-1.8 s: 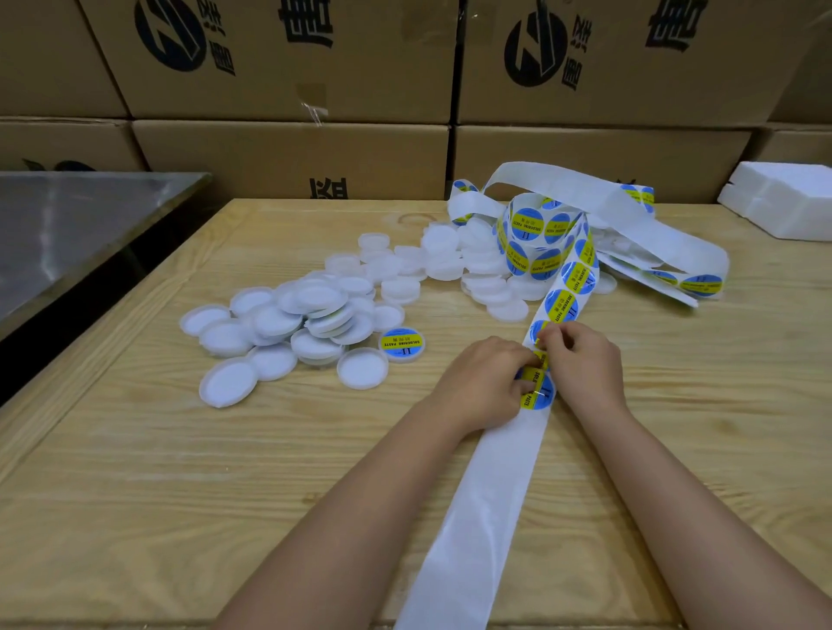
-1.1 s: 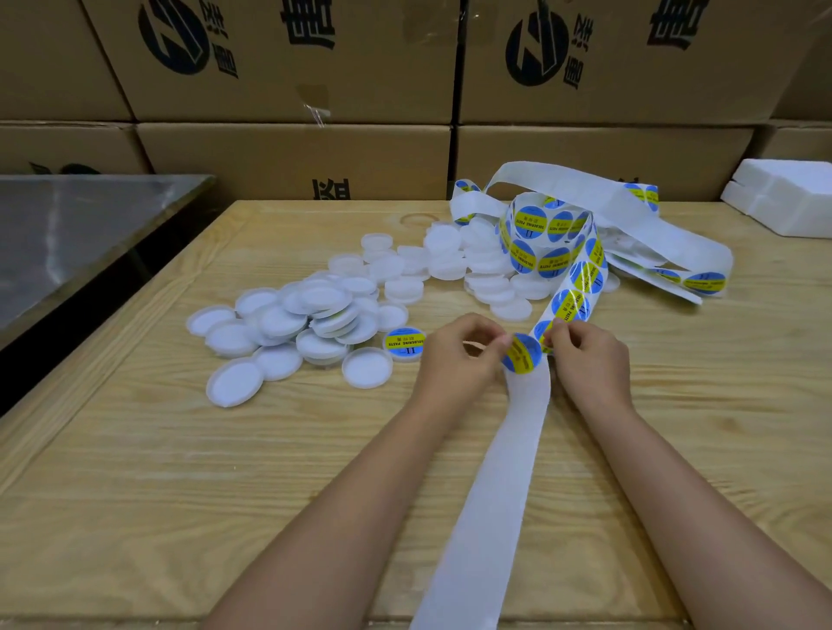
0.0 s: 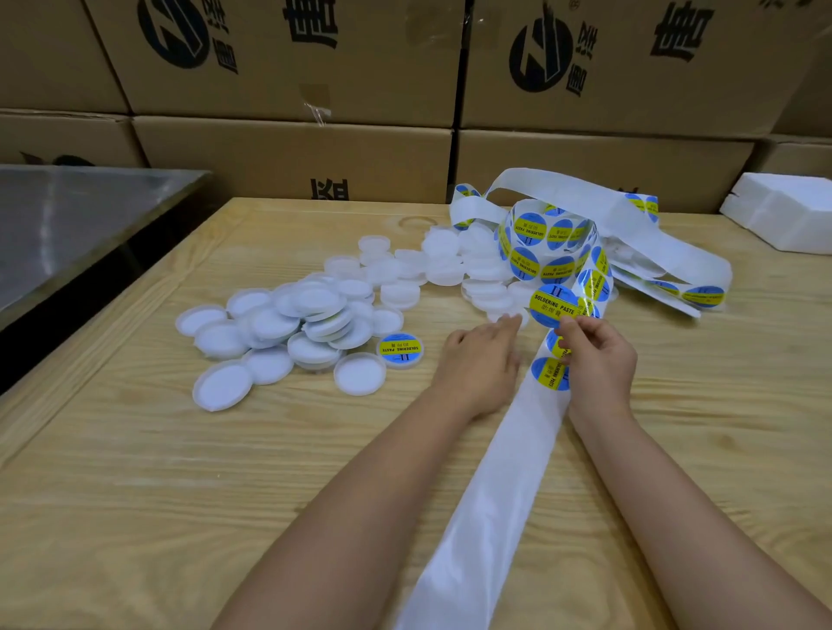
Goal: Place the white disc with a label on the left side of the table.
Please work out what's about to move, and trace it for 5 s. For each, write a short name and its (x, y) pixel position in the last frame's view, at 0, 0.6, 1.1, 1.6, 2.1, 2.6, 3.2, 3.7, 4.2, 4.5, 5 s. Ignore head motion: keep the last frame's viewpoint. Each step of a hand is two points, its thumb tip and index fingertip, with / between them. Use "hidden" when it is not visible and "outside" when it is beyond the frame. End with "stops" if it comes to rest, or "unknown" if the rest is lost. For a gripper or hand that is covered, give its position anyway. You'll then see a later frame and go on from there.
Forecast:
round blue and yellow label: (553, 307) (535, 298) (510, 300) (510, 303) (491, 334) (484, 338) (483, 345) (481, 339) (485, 345) (498, 348) (476, 341)
white plastic disc: (507, 316) (487, 362) (481, 340) (480, 340) (481, 339) (483, 343) (483, 346) (481, 339) (485, 346) (498, 349) (476, 341)
left hand: (514, 351)/(516, 308) (504, 379)/(496, 336) (462, 352)/(448, 302) (457, 340)/(465, 328) (458, 334)/(466, 329) (459, 334)/(470, 333) (464, 337)/(471, 342) (464, 333)/(470, 339) (465, 333)/(477, 337) (474, 337)/(482, 337) (449, 319)/(465, 331)
right hand: (561, 318)/(565, 325) (541, 321)/(548, 311) (499, 347)/(515, 315) (503, 340)/(521, 315) (501, 325)/(502, 342) (499, 327)/(504, 351) (494, 334)/(500, 353) (495, 334)/(503, 336) (507, 331)/(505, 347) (488, 324)/(518, 346) (489, 336)/(502, 346)

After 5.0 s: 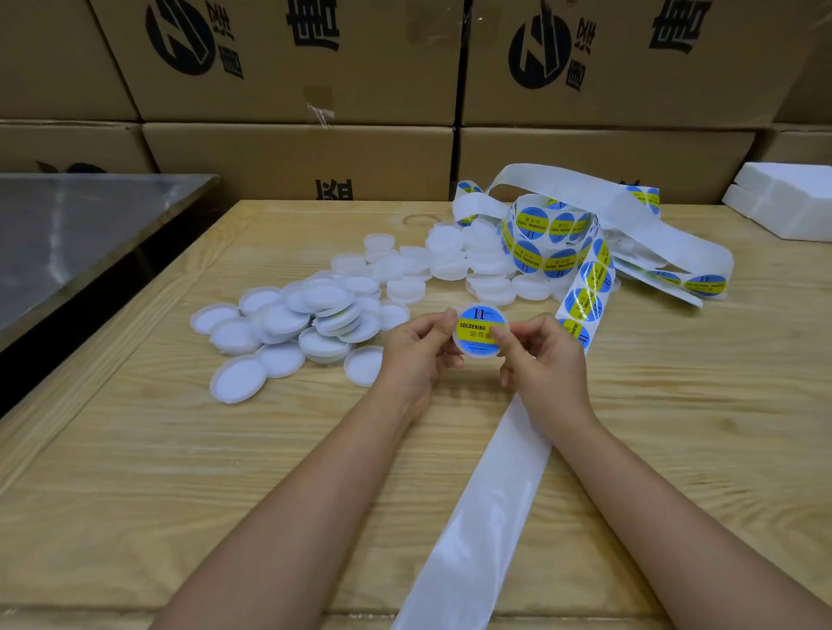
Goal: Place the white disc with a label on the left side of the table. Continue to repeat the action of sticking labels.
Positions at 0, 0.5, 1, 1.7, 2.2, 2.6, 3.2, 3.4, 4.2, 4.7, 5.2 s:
round blue and yellow label: (481, 331) (444, 343) (425, 363) (396, 358) stops
white plastic disc: (481, 331) (444, 343) (425, 363) (396, 359) stops
round blue and yellow label: hidden (541, 366) (541, 366) (545, 390) (544, 387) (540, 386) (501, 315) (509, 314) (543, 299) (530, 281) (494, 302)
white plastic disc: (495, 295) (495, 295) (495, 295) (495, 295) (495, 295) (495, 295) (495, 295) (495, 295) (489, 288) (482, 315) (471, 345)
left hand: (455, 310)/(470, 322) (423, 304)/(438, 314) (392, 381)/(401, 366) (539, 378)/(556, 350) (540, 373)/(537, 353) (523, 371)/(526, 366) (487, 323)/(486, 318) (481, 322)/(494, 312) (508, 325)/(504, 290) (466, 329)/(473, 303) (468, 340)/(475, 331)
right hand: (494, 326)/(507, 335) (550, 311)/(563, 294) (552, 322)/(543, 354) (594, 303)/(556, 334) (572, 319)/(559, 344) (565, 326)/(563, 352) (517, 315)/(517, 309) (521, 317)/(524, 322) (552, 307)/(554, 314) (533, 306)/(538, 292) (485, 347)/(499, 310)

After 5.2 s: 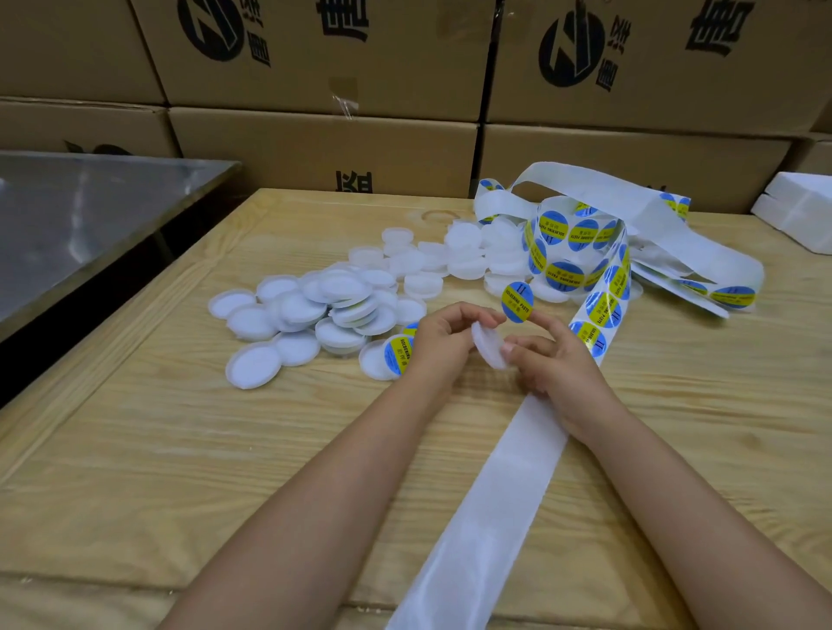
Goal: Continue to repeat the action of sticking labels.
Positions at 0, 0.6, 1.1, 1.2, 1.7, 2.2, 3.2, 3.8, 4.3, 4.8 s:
round blue and yellow label: (517, 301) (543, 284) (512, 324) (512, 324) (511, 329) (508, 332) (522, 331) (520, 326) (514, 331) (483, 297)
white plastic disc: (489, 344) (509, 328) (505, 327) (505, 328) (508, 331) (507, 335) (522, 332) (519, 328) (515, 332) (482, 297)
left hand: (486, 340)/(493, 330) (483, 319)/(501, 326) (482, 319)/(499, 323) (482, 319)/(501, 323) (491, 319)/(505, 326) (489, 321)/(500, 326) (500, 323)/(508, 324) (496, 324)/(507, 325) (484, 323)/(502, 323) (465, 285)/(473, 288)
right hand: (503, 347)/(518, 310) (509, 340)/(546, 293) (523, 321)/(514, 330) (523, 322)/(514, 331) (518, 326)/(515, 337) (513, 329)/(518, 342) (541, 316)/(537, 322) (503, 324)/(533, 315) (533, 311)/(543, 330) (578, 301)/(583, 304)

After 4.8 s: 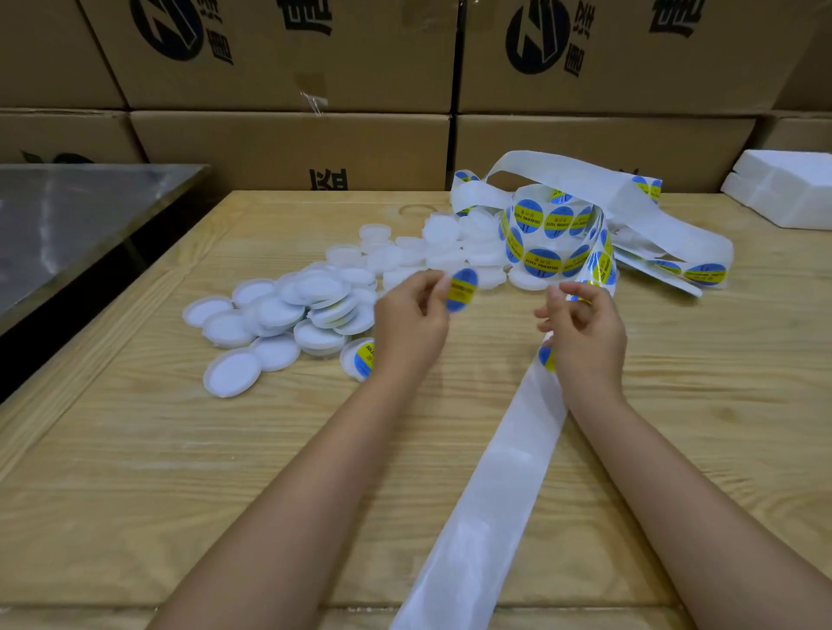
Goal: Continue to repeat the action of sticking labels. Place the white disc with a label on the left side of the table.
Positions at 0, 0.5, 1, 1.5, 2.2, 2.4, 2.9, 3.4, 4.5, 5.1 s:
long white backing strip with roll of labels: (589, 284) (580, 302) (568, 301) (568, 293) (571, 293) (572, 294) (580, 299) stops
white plastic disc: (459, 290) (391, 287) (332, 285) stops
round blue and yellow label: (549, 356) (549, 356) (549, 356) (545, 378) (536, 360) (510, 319) (505, 303) (540, 288) (553, 283) (508, 281)
white plastic disc: (487, 277) (487, 277) (487, 277) (487, 277) (487, 277) (487, 277) (487, 277) (487, 277) (484, 276) (485, 324)
left hand: (441, 279)/(450, 281) (332, 284)/(328, 301) (493, 338)/(501, 325) (538, 368)/(547, 358) (522, 351)/(530, 344) (494, 321)/(495, 315) (493, 312)/(491, 303) (483, 306)/(482, 265) (475, 295)/(477, 282) (485, 345)/(483, 326)
right hand: (553, 288)/(559, 290) (562, 322)/(554, 314) (568, 321)/(547, 320) (574, 301)/(544, 318) (581, 297)/(549, 323) (568, 309)/(547, 326) (516, 309)/(518, 309) (550, 295)/(556, 307) (564, 293)/(567, 300) (503, 320)/(519, 293)

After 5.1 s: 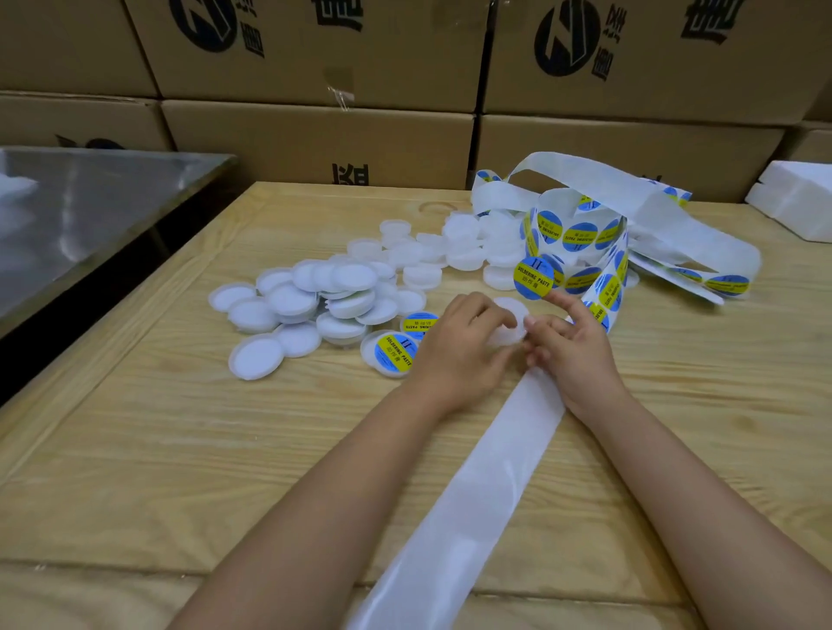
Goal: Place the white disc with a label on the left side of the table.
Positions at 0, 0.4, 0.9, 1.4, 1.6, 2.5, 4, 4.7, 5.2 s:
round blue and yellow label: (534, 278) (536, 267) (530, 297) (510, 314) (511, 314) (523, 312) (523, 303) (486, 305) (375, 320)
white plastic disc: (507, 321) (506, 316) (502, 313) (505, 317) (505, 317) (517, 313) (521, 304) (485, 306) (374, 321)
left hand: (504, 342)/(503, 324) (479, 314)/(497, 313) (477, 313)/(494, 310) (480, 312)/(501, 315) (481, 311)/(498, 314) (501, 318)/(507, 318) (489, 307)/(510, 308) (456, 292)/(475, 294) (367, 296)/(383, 298)
right hand: (523, 319)/(540, 293) (529, 317)/(546, 283) (540, 299)/(536, 308) (518, 312)/(516, 324) (517, 313)/(516, 325) (515, 310)/(517, 318) (503, 309)/(526, 300) (562, 296)/(553, 304) (594, 312)/(581, 320)

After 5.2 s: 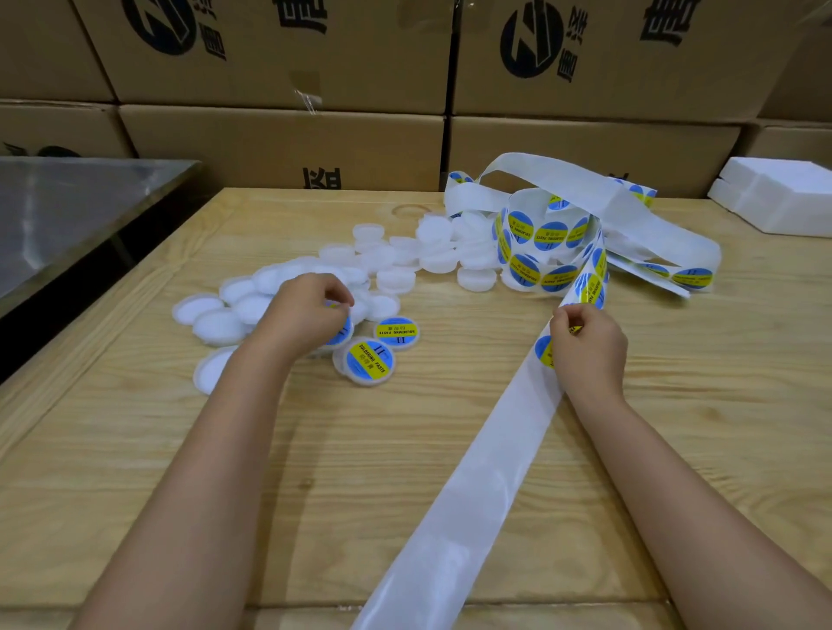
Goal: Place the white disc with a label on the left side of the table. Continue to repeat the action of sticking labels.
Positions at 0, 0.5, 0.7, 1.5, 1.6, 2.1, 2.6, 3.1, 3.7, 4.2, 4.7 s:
long white backing strip with roll of labels: (581, 296) (581, 299) (583, 293) (579, 300) (577, 301) (577, 298) (572, 298) (567, 301) (588, 316) stops
round blue and yellow label: (546, 351) (546, 351) (546, 351) (546, 351) (546, 351) (551, 379) (545, 377) (535, 384) (482, 312) (514, 296) (501, 285)
white plastic disc: (395, 278) (395, 278) (404, 278) (480, 323) (481, 330) (464, 339) (464, 339) (464, 339) (464, 339) (475, 341) (482, 346)
left hand: (338, 304)/(354, 305) (364, 281)/(364, 281) (398, 289)/(399, 271) (482, 324)/(473, 309) (487, 330)/(469, 314) (547, 361)/(542, 353) (532, 361)/(540, 351) (531, 364)/(529, 362) (467, 317)/(463, 312) (487, 337)/(468, 281) (470, 351)/(479, 338)
right hand: (565, 311)/(553, 319) (555, 322)/(542, 334) (556, 322)/(542, 334) (555, 321)/(542, 334) (562, 316)/(543, 330) (585, 308)/(555, 316) (576, 290)/(541, 325) (579, 285)/(538, 326) (504, 310)/(503, 303) (528, 299)/(528, 305) (492, 329)/(501, 291)

